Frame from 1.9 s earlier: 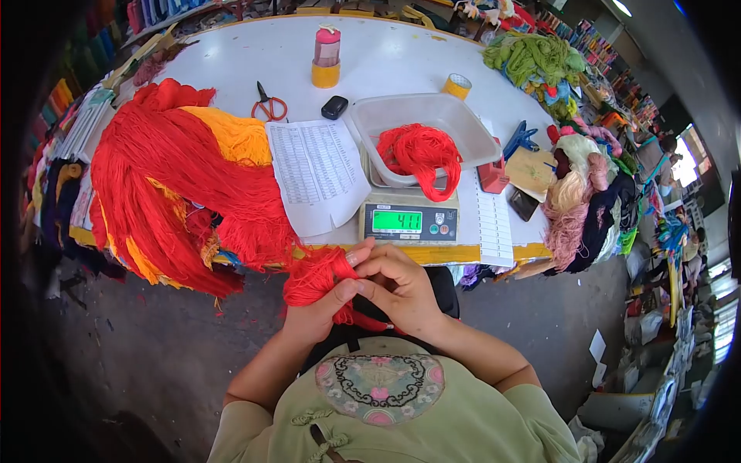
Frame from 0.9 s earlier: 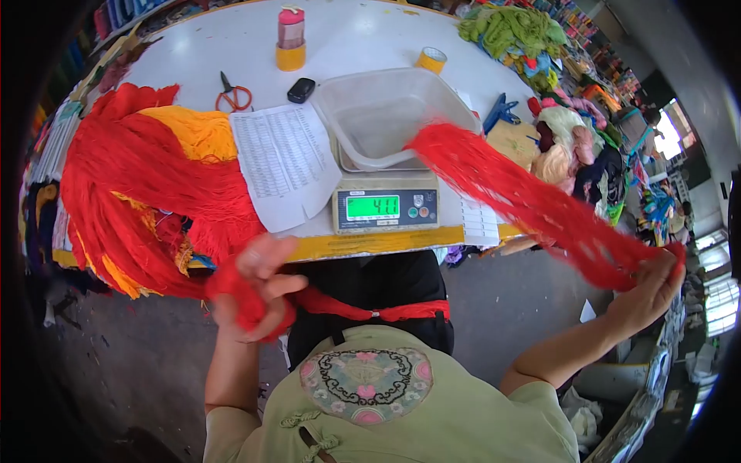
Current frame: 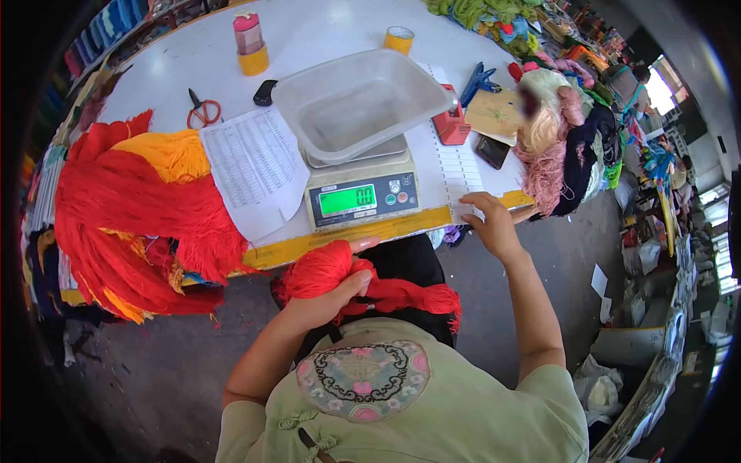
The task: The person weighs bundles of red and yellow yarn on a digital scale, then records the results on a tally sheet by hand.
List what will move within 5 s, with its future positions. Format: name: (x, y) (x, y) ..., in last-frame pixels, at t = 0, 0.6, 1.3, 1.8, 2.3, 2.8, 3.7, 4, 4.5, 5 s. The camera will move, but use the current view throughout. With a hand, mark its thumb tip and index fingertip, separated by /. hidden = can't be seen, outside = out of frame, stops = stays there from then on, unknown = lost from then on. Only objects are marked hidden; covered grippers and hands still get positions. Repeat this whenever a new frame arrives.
red yarn hank: (321, 270) (324, 275) (308, 275) (310, 291) (310, 282) (252, 290) (209, 299) (227, 274) (245, 256) (177, 305)
red yarn bundle: (399, 294) (403, 293) (381, 295) (380, 291) (387, 278) (369, 299) (339, 315) stops
small white label: hidden (460, 214) (369, 259) (380, 266) (396, 261) (335, 296) (371, 305) stops
left hand: (370, 274)/(376, 240) (373, 279)/(378, 247) (360, 281)/(354, 226) (363, 282)/(365, 270) (362, 280)/(360, 291) (289, 293)/(304, 295) (242, 401)/(252, 227) (246, 319)/(264, 244) (282, 273)/(283, 248) (95, 294)/(101, 296)
right hand: (465, 216)/(463, 204) (458, 221)/(463, 215) (362, 270)/(358, 254) (373, 267)/(373, 248) (371, 282)/(373, 266) (424, 292)/(421, 282) (263, 317)/(257, 292) (274, 280)/(269, 261) (294, 248)/(285, 251) (488, 232)/(489, 244)

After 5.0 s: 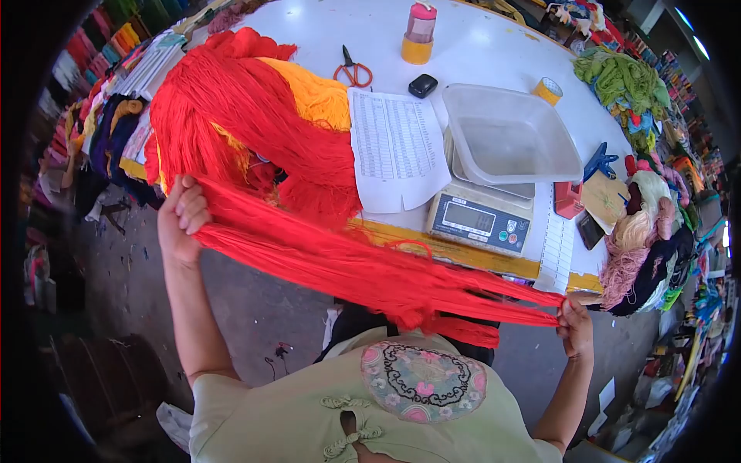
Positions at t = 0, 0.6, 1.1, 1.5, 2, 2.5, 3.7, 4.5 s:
red yarn hank: (278, 235) (231, 262) (173, 241) (310, 200) (312, 201) (315, 204) (287, 233) (377, 265)
red yarn bundle: (492, 297) (526, 318) (554, 310) (624, 134) (503, 136) (497, 142) (491, 155) (491, 157)
left hand: (178, 179)/(185, 184) (121, 206)/(125, 205) (183, 198)/(191, 188) (347, 188)/(349, 187) (348, 191)/(349, 187) (353, 196)/(353, 188) (323, 223)/(326, 197) (414, 272)/(426, 263)
right hand: (565, 301)/(561, 312) (600, 323)/(599, 329) (648, 306)/(637, 299) unknown

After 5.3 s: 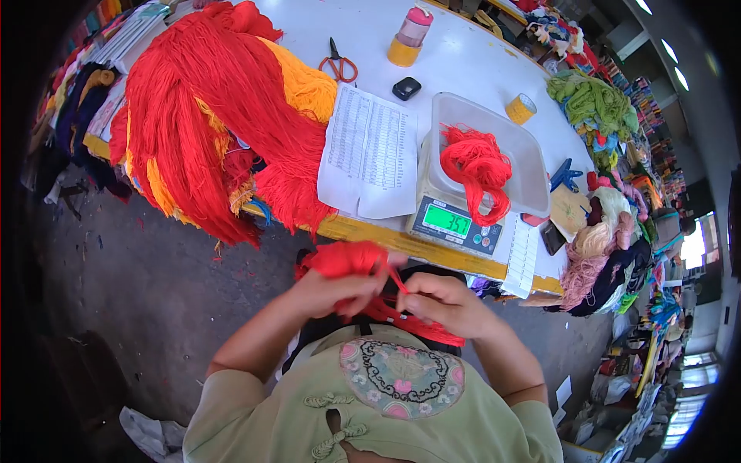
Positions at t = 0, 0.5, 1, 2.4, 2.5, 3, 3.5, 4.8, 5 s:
red yarn hank: (345, 260) (282, 286) (332, 285) (419, 287) (421, 288) (432, 289) (398, 293) (233, 212) (242, 220)
red yarn bundle: (476, 166) (476, 166) (477, 165) (452, 308) (455, 310) (463, 310) (457, 306) (404, 310) (398, 306)
small white label: hidden hidden hidden (533, 290) (527, 284) (480, 290) (458, 280) (398, 308) (401, 315)
left hand: (373, 287)/(387, 284) (267, 325)/(262, 326) (343, 306)/(388, 277) (454, 307)/(466, 280) (454, 305)/(467, 279) (470, 311)/(480, 268) (444, 301)/(458, 282) (233, 238)/(259, 239) (277, 240)/(277, 211)
right hand: (418, 294)/(409, 297) (618, 113)/(601, 114) (478, 231)/(490, 212) (527, 291)/(535, 281) (526, 289)/(533, 281) (475, 297)/(483, 294) (452, 295)/(458, 274) (511, 339)/(508, 340) (490, 346)/(494, 337)

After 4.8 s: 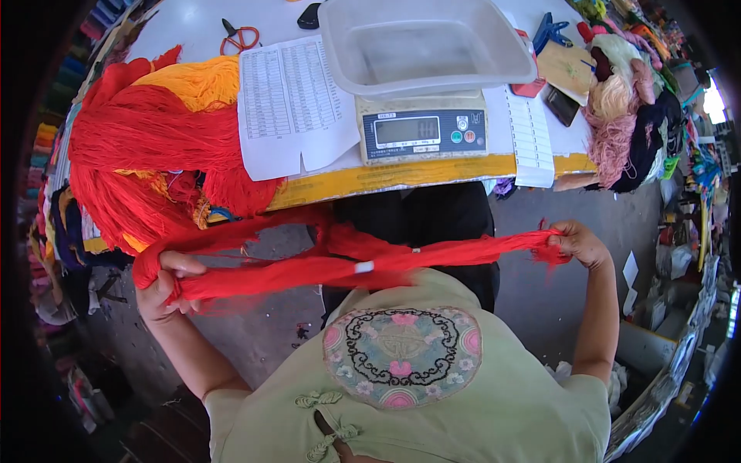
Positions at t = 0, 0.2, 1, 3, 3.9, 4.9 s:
red yarn hank: (156, 257) (175, 253) (288, 196) (216, 195) (319, 227) (286, 226)
red yarn bundle: hidden hidden hidden outside (402, 50) (402, 50)
small white label: (365, 266) (388, 264) hidden hidden hidden hidden
left hand: (163, 280)/(196, 262) (206, 255)/(210, 220) (337, 258)/(345, 154) (222, 178)/(241, 185) (331, 230)/(373, 193) (322, 223)/(329, 203)
right hand: (544, 247)/(542, 248) (526, 257)/(528, 244) (357, 222)/(351, 205) unknown

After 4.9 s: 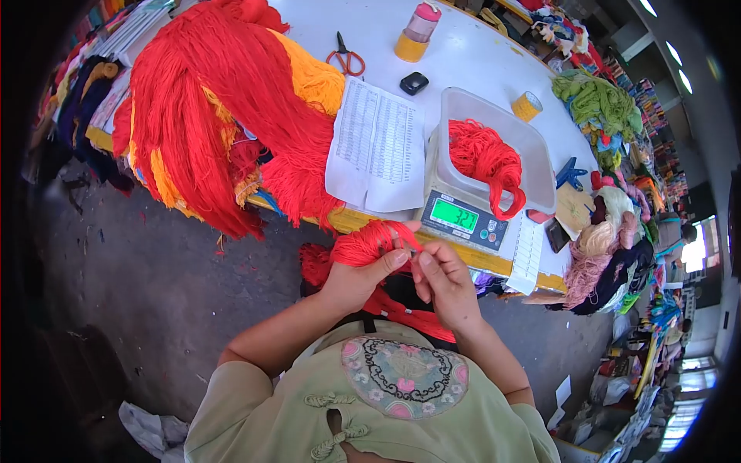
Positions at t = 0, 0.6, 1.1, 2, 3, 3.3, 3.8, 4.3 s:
red yarn hank: (365, 244) (283, 286) (269, 290) (332, 238) (433, 278) (447, 274) (418, 290) (445, 265)
red yarn bundle: (486, 160) (486, 160) (485, 154) (597, 270) (466, 312) (469, 302) (453, 301) (474, 302)
small white label: hidden hidden hidden hidden (524, 269) (512, 285) (473, 268) (475, 300)
left hand: (402, 255)/(410, 242) (255, 325)/(250, 323) (291, 286)/(295, 294) (360, 253)/(384, 228) (462, 304)/(475, 287) (476, 298)/(489, 261) (464, 290)/(478, 271) (475, 287)/(467, 303)
right hand: (425, 256)/(415, 261) (670, 62)/(661, 67) (511, 217)/(517, 204) (682, 346)/(687, 339) (521, 272)/(527, 265) (504, 290)/(512, 284) (469, 286)/(470, 270) (478, 297)/(482, 289)

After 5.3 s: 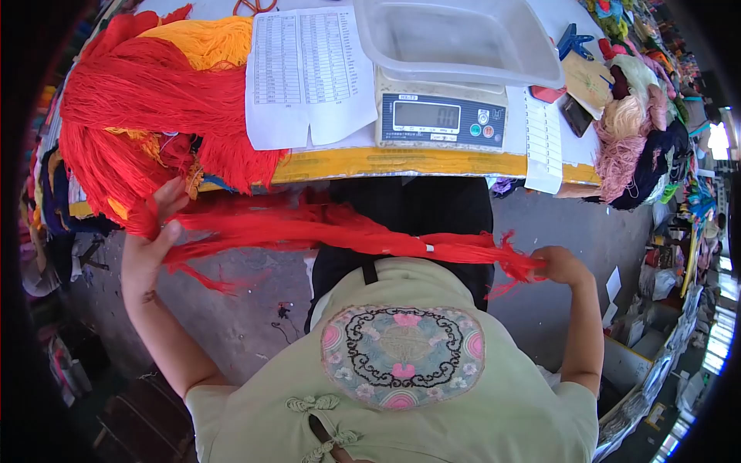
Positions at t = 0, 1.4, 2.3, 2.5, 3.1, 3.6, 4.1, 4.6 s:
red yarn hank: (148, 219) (190, 232) (136, 205) (154, 189) (210, 149) (220, 176) (304, 230) (317, 219)
red yarn bundle: hidden (385, 236) (606, 204) (560, 138) (424, 25) (438, 27) (438, 27) (459, 32)
left hand: (169, 218)/(171, 184) (181, 249)/(197, 232) (156, 154)/(165, 148) unknown
right hand: (532, 274)/(536, 265) (539, 226)/(532, 225) unknown

